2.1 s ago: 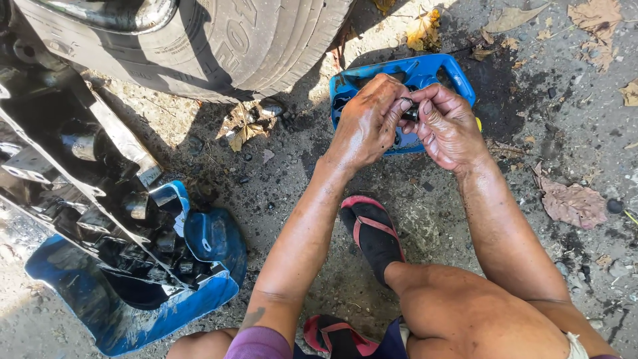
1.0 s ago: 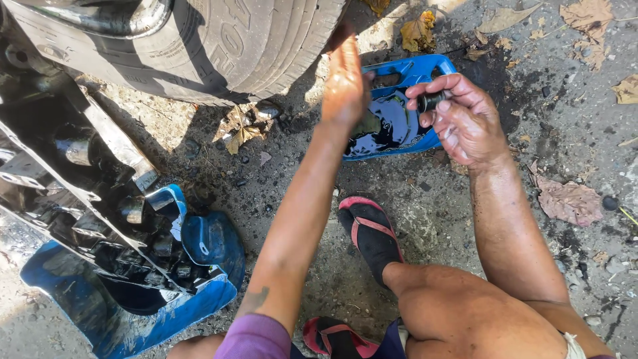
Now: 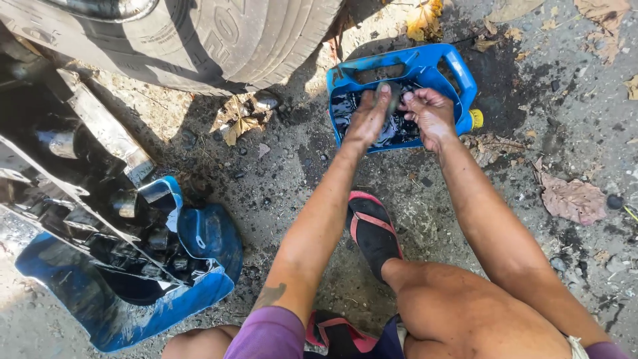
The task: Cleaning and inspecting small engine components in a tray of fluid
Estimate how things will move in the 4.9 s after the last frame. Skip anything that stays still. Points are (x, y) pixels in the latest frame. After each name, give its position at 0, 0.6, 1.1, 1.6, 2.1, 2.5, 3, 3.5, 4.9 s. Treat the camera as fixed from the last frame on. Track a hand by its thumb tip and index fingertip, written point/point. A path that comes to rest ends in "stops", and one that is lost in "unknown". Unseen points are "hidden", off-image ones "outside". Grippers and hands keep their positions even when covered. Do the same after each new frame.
small dark metal sleeve: hidden hidden hidden hidden hidden hidden hidden (420, 105) (409, 111)
green scouring pad: (390, 96) (391, 105) (393, 117) (393, 121) (392, 106) (397, 104) (401, 114) (403, 106) (389, 103)
left hand: (389, 87)/(376, 89) (389, 98)/(395, 99) (392, 102)/(392, 101) (391, 103)/(393, 102) (396, 94)/(397, 92) (397, 100)/(405, 98) (399, 102)/(398, 91) (391, 94)/(395, 83) (382, 94)/(389, 90)
right hand: (408, 97)/(412, 98) (402, 111)/(402, 113) (396, 121)/(400, 122) (397, 119)/(402, 120) (399, 121)/(407, 123) (398, 117)/(405, 119) (415, 107)/(411, 110) (422, 105)/(414, 110) (399, 114)/(403, 109)

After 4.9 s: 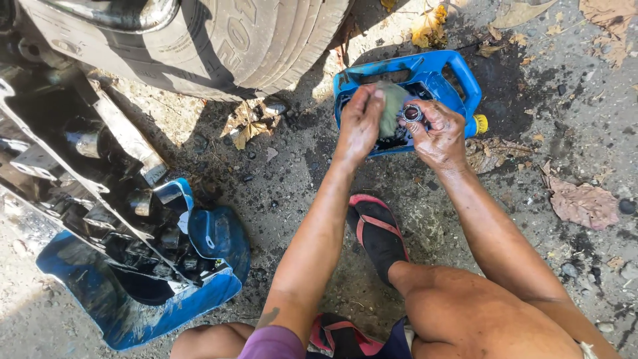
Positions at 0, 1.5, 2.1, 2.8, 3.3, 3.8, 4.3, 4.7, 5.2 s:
small dark metal sleeve: (412, 114) (396, 119) (334, 132) (224, 180) hidden hidden hidden hidden hidden
small dark metal sleeve: hidden hidden (373, 132) hidden hidden (78, 72) (83, 76) (71, 55) (65, 70)
green scouring pad: (391, 105) (375, 112) (375, 117) (375, 124) stops
left hand: (385, 96)/(392, 92) (391, 123)/(394, 126) (325, 140)/(329, 141) (215, 178)/(222, 180) (159, 189)/(156, 172) outside outside outside/(13, 65) (13, 69)/(19, 72)
right hand: (402, 116)/(407, 112) (393, 126)/(396, 109) (348, 140)/(345, 120) outside outside (84, 71)/(68, 56) (98, 104)/(65, 71) (65, 65)/(60, 53) (53, 90)/(52, 53)

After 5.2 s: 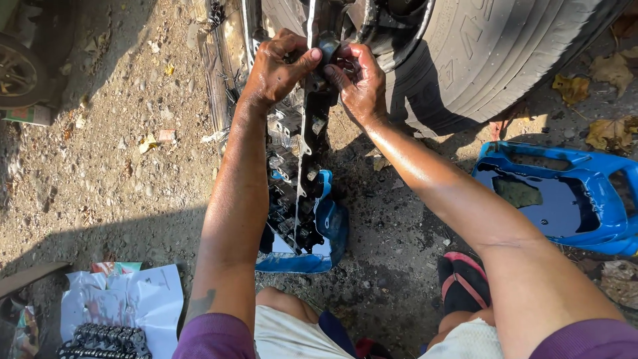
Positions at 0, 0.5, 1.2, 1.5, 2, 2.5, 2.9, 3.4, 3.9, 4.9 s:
small dark metal sleeve: hidden hidden hidden hidden hidden hidden hidden (387, 188) (538, 191) (582, 195)
small dark metal sleeve: (339, 62) (345, 66) (353, 71) (356, 73) (366, 75) (399, 112) (426, 142) (460, 181) (583, 200) (617, 210)
left hand: (320, 53)/(315, 55) (330, 52)/(326, 59) (331, 50)/(323, 65) (328, 53)/(325, 58) (330, 45)/(318, 50) (323, 126)/(319, 123) (319, 125)/(321, 124) (395, 186)/(396, 178) (551, 208)/(551, 186) (585, 203)/(571, 191)
right hand: (325, 71)/(340, 50) (336, 69)/(340, 62) (342, 61)/(345, 58) (347, 65)/(352, 62) (376, 76)/(379, 66) (331, 134)/(338, 118) (330, 128)/(340, 124) (461, 188)/(450, 171) (566, 206)/(581, 201) (591, 211)/(594, 196)

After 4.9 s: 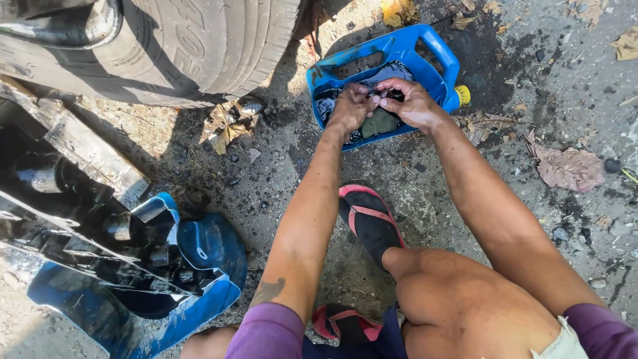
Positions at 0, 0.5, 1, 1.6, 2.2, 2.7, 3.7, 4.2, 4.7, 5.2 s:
small dark metal sleeve: (394, 95) (397, 91) hidden hidden hidden hidden (385, 122) (388, 113) hidden hidden
green scouring pad: (380, 123) (380, 123) (374, 92) (379, 108) (366, 95) (355, 106) (318, 143) (304, 142) (317, 164) (297, 173)
left hand: (376, 99)/(365, 93) (381, 132)/(367, 102) (386, 96)/(371, 100) (370, 93)/(374, 96) (362, 89)/(370, 94) (364, 92)/(370, 96) (357, 104)/(363, 108) (361, 100)/(367, 99) (390, 111)/(388, 83) (393, 108)/(369, 70)
right hand: (380, 105)/(375, 92) (388, 97)/(389, 92) (396, 97)/(393, 91) (386, 116)/(382, 114) (378, 108)/(381, 103) (383, 98)/(380, 103) (376, 125)/(371, 94) (374, 108)/(380, 104) (383, 92)/(378, 97) (379, 92)/(382, 99)

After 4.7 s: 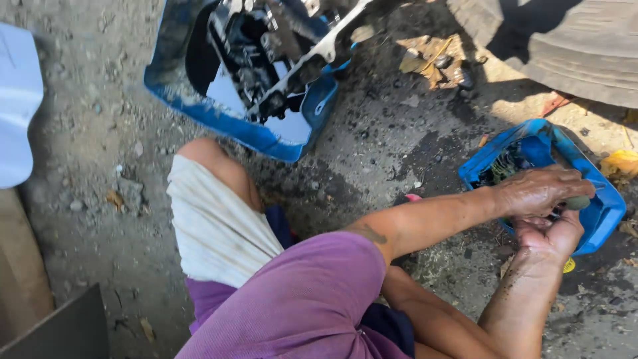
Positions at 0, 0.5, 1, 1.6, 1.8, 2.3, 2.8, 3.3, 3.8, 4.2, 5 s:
small dark metal sleeve: hidden hidden hidden (612, 186) (606, 189) (602, 185) (591, 196) (602, 203) (616, 209) (623, 212) (603, 219)
small dark metal sleeve: hidden hidden hidden outside outside outside (618, 219) (621, 233) (637, 243) outside hidden
green scouring pad: (576, 201) (608, 196) outside stops
left hand: (550, 207)/(591, 195) (540, 204)/(575, 166) (562, 185)/(557, 177) (597, 201)/(630, 179) (595, 192)/(620, 179) (598, 180)/(622, 174) (595, 185)/(618, 180) (591, 211)/(624, 194) (605, 213)/outside (601, 212)/(628, 200) (597, 206)/(594, 203)
right hand: (573, 194)/(561, 191) (589, 195)/(578, 200) (592, 178)/(592, 189) outside outside outside (578, 206)/(608, 195) (590, 212)/(606, 212) (595, 214)/(630, 210) (603, 210)/(636, 199) (604, 216)/(618, 206)

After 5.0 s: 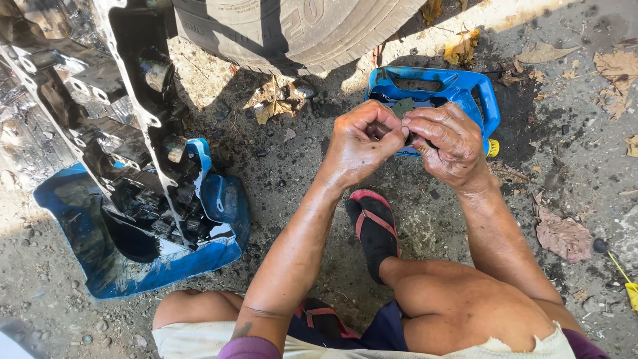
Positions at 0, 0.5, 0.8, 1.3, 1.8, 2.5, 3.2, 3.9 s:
small dark metal sleeve: (410, 136) (406, 137) (402, 139) (401, 142) (407, 138) (422, 122) (424, 113) (428, 109)
left hand: (401, 130)/(398, 130) (391, 138)/(391, 136) (393, 139)/(389, 138) (389, 141)/(388, 138) (401, 138)/(396, 137) (402, 131)/(406, 122) (408, 115)/(409, 111) (414, 116)/(417, 106)
right hand: (407, 134)/(406, 122) (408, 135)/(401, 125) (407, 138)/(399, 127) (408, 138)/(399, 129) (414, 138)/(408, 129) (423, 123)/(426, 109) (418, 110)/(431, 104) (421, 104)/(437, 100)

